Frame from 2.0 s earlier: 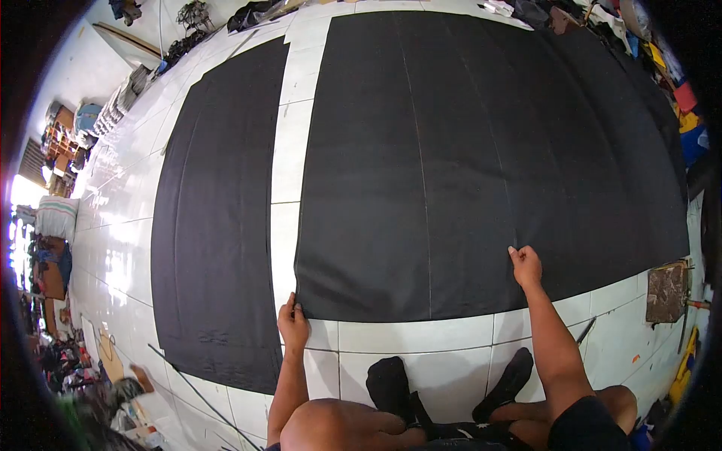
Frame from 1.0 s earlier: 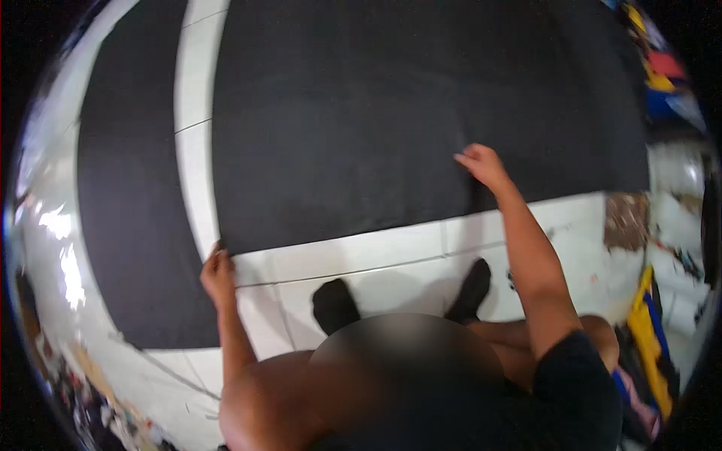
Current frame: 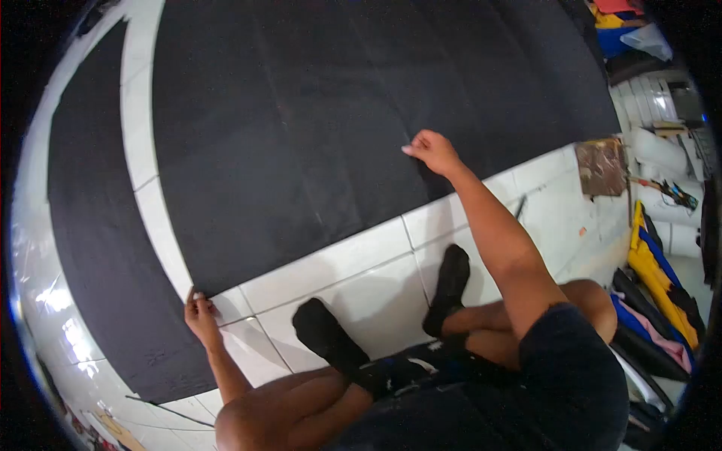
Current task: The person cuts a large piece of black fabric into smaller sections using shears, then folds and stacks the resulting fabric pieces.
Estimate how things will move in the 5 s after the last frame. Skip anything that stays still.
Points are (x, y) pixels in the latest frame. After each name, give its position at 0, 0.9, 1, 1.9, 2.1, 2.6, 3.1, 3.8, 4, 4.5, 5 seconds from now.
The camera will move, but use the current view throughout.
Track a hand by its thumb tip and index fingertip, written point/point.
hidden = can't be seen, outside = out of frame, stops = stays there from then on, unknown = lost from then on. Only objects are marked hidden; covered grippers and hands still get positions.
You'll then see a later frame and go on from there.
large black fabric sheet with chalk lines: (355, 79) (334, 52) (333, 52) (336, 54) (337, 54) (338, 51) (344, 56) (360, 77) (362, 77) (283, 75) (341, 62)
left hand: (202, 294)/(197, 287) (191, 277)/(187, 274) (192, 277)/(188, 273) (192, 278)/(188, 274) (190, 278)/(187, 274) (182, 270)/(178, 268) (187, 275)/(179, 267) (192, 283)/(191, 281) (190, 283)/(191, 282) (192, 282)/(186, 277) (186, 216)/(180, 204)
right hand: (406, 151)/(418, 150) (405, 147)/(419, 149) (405, 146)/(418, 149) (405, 143)/(416, 149) (404, 142)/(417, 148) (398, 138)/(411, 135) (399, 143)/(409, 136) (408, 164)/(424, 152) (408, 164)/(425, 152) (409, 151)/(420, 148) (509, 166)/(515, 155)

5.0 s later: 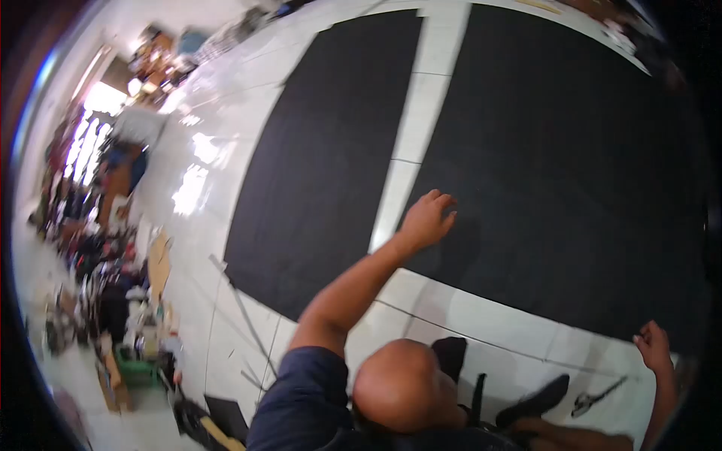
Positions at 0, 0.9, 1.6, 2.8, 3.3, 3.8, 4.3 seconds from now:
large black fabric sheet with chalk lines: (570, 180) (570, 180) (570, 180) (605, 241) (606, 240) stops
long black-handled shears: (597, 398) (605, 399) (567, 374) (564, 364) (565, 361) (569, 351) (571, 341)
left hand: (452, 217)/(451, 205) (565, 328)/(577, 311) (567, 328)/(573, 323) (571, 329)/(577, 325) stops
right hand: (637, 340)/(645, 335) (578, 405)/(585, 412) (551, 406)/(551, 405) (555, 380)/(549, 391) (557, 375)/(550, 389) (558, 368)/(554, 381) (560, 359)/(555, 371)

